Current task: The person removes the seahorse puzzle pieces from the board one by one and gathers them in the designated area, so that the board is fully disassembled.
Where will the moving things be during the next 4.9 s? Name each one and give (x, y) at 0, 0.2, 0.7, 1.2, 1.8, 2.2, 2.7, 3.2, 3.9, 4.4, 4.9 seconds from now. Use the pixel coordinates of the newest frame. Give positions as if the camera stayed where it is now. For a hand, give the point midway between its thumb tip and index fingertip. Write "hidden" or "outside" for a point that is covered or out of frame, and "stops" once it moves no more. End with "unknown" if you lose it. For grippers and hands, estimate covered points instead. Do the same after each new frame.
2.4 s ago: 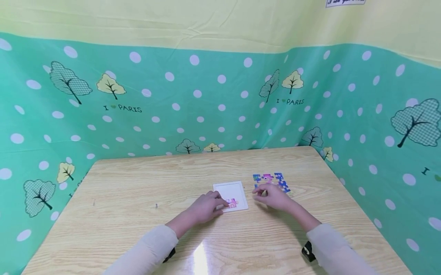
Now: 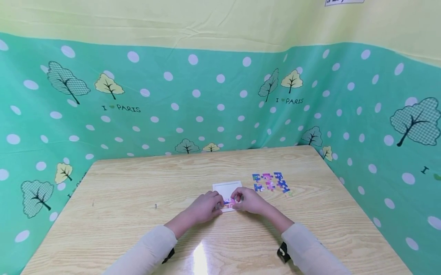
pink puzzle piece with a blue tab: (230, 204) (230, 204) (230, 203) (232, 202) (234, 202) (235, 201) (237, 200) (241, 199) (250, 198) (259, 198) (266, 198)
right hand: (229, 205) (230, 204) (230, 204) (231, 202) (235, 200) (236, 199) (238, 198) (241, 198) (251, 197) (259, 197) (266, 196)

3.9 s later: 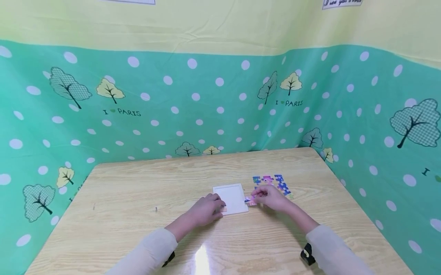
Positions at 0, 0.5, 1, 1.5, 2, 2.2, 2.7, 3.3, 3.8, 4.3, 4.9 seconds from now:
pink puzzle piece with a blue tab: (251, 201) (259, 201) (266, 201) (271, 201) (274, 200) stops
right hand: (251, 199) (260, 199) (267, 199) (272, 198) (275, 197) (276, 197) (275, 196) (273, 198) (273, 198) (272, 196) (259, 194)

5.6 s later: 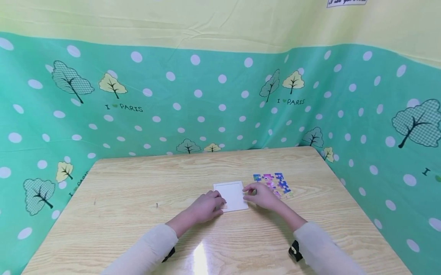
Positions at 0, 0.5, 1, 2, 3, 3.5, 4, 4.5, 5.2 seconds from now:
blue and peach corner puzzle piece: hidden hidden hidden (221, 204) (220, 203) (220, 203) (227, 199) (236, 197) (245, 197)
right hand: (241, 196) (231, 199) (223, 203) (222, 206) (220, 205) (220, 204) (227, 201) (236, 198) (244, 197)

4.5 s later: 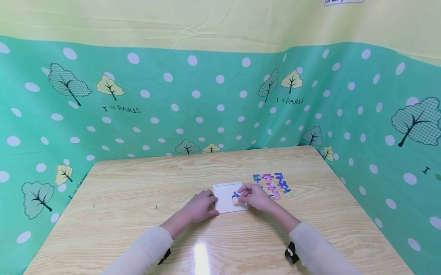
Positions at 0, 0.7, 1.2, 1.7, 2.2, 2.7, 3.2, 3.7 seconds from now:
blue and peach corner puzzle piece: (236, 198) (244, 198) (250, 197) (256, 198) (260, 198) stops
right hand: (236, 199) (244, 198) (251, 198) (257, 199) (261, 199) (260, 200) (259, 200) (269, 189)

